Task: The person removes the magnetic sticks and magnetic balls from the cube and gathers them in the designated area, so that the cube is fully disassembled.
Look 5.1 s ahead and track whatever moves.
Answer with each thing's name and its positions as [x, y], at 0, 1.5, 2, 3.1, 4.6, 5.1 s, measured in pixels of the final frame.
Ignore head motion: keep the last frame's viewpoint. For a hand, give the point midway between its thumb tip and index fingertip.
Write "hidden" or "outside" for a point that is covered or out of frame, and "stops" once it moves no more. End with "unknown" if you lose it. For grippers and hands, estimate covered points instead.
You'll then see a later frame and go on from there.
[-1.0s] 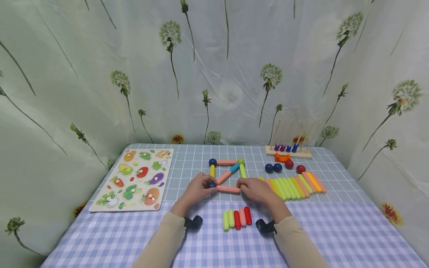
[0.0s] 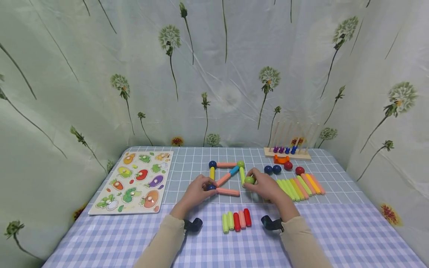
green magnetic ball: [249, 180] [283, 168] stops
long pink magnetic stick: [228, 191] [228, 191] [228, 191] [228, 191] [261, 193] hidden
right hand: [244, 182] [283, 169] [239, 187] [228, 192] [253, 186] [248, 183]

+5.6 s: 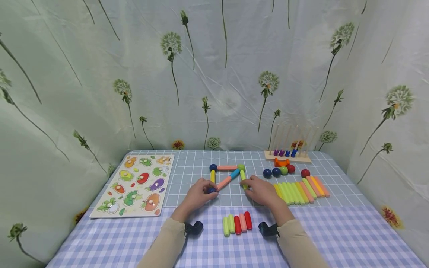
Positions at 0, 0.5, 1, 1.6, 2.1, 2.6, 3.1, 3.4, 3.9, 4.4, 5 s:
long lime green magnetic stick: [244, 179] [246, 179] [245, 179] [247, 181] [254, 182] [257, 189] [257, 193] [256, 194] stops
right hand: [240, 191] [242, 190] [244, 183] [245, 185] [253, 178] [254, 182] [252, 187] [252, 189] [246, 185] [231, 181] [231, 184]

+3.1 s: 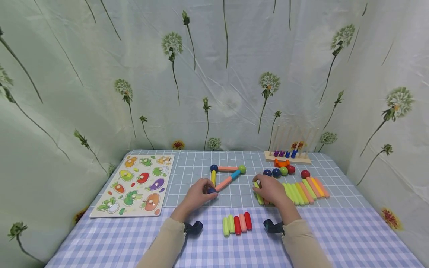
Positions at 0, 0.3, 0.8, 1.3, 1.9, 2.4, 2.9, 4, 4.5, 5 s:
short light blue magnetic stick: [236, 174] [236, 174] [236, 174] [235, 176] [237, 180] [238, 179] [246, 184] [254, 223] [250, 222] [250, 222]
right hand: [252, 187] [252, 189] [246, 186] [232, 181] [231, 185] [238, 181] [243, 184] [247, 218] [243, 211] [231, 187]

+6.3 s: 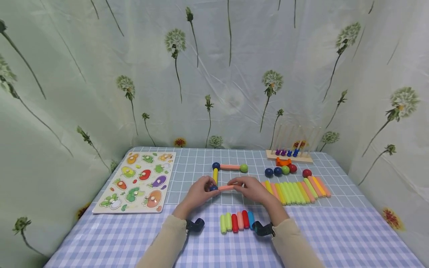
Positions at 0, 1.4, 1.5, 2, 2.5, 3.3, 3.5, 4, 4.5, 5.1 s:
long pink magnetic stick: [228, 188] [255, 194] stops
green magnetic ball: [244, 168] [244, 168] [244, 168] [244, 168] [244, 168] [241, 178] [240, 179] [240, 179] [244, 179] [267, 167]
right hand: [228, 188] [248, 188] [249, 190] [247, 184] [243, 172] [237, 181] [235, 181] [234, 183] [239, 181] [263, 168]

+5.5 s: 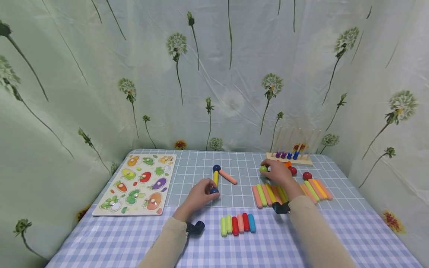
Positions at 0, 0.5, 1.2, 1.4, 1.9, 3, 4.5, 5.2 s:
long pink magnetic stick: [228, 177] [228, 177] [228, 177] [228, 177] [227, 178] [229, 177] [253, 198] [253, 200]
dark blue magnetic ball: [217, 168] [217, 168] [217, 168] [217, 168] [217, 168] [217, 168] [216, 168] [239, 181]
long yellow magnetic stick: [216, 179] [216, 179] [216, 179] [216, 179] [216, 179] [216, 179] [216, 179] [225, 185]
right hand: [260, 170] [261, 173] [239, 174] [233, 178] [228, 183] [223, 179] [245, 188] [242, 183]

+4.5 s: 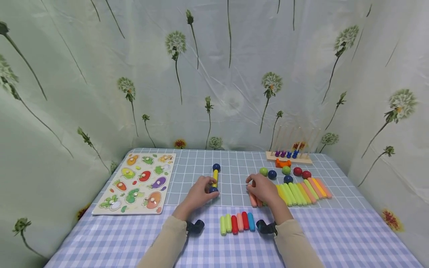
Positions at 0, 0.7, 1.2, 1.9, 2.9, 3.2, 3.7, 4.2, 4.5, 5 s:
dark blue magnetic ball: [216, 167] [238, 180] [240, 186] [241, 182] [277, 165] [273, 172] stops
long yellow magnetic stick: [215, 178] [225, 184] [224, 187] [224, 191] [223, 191] [223, 191] [222, 191] [228, 195] stops
right hand: [244, 187] [241, 182] [234, 190] [235, 184] [273, 165] [273, 165] [249, 177] [233, 201] [232, 194] [230, 194]

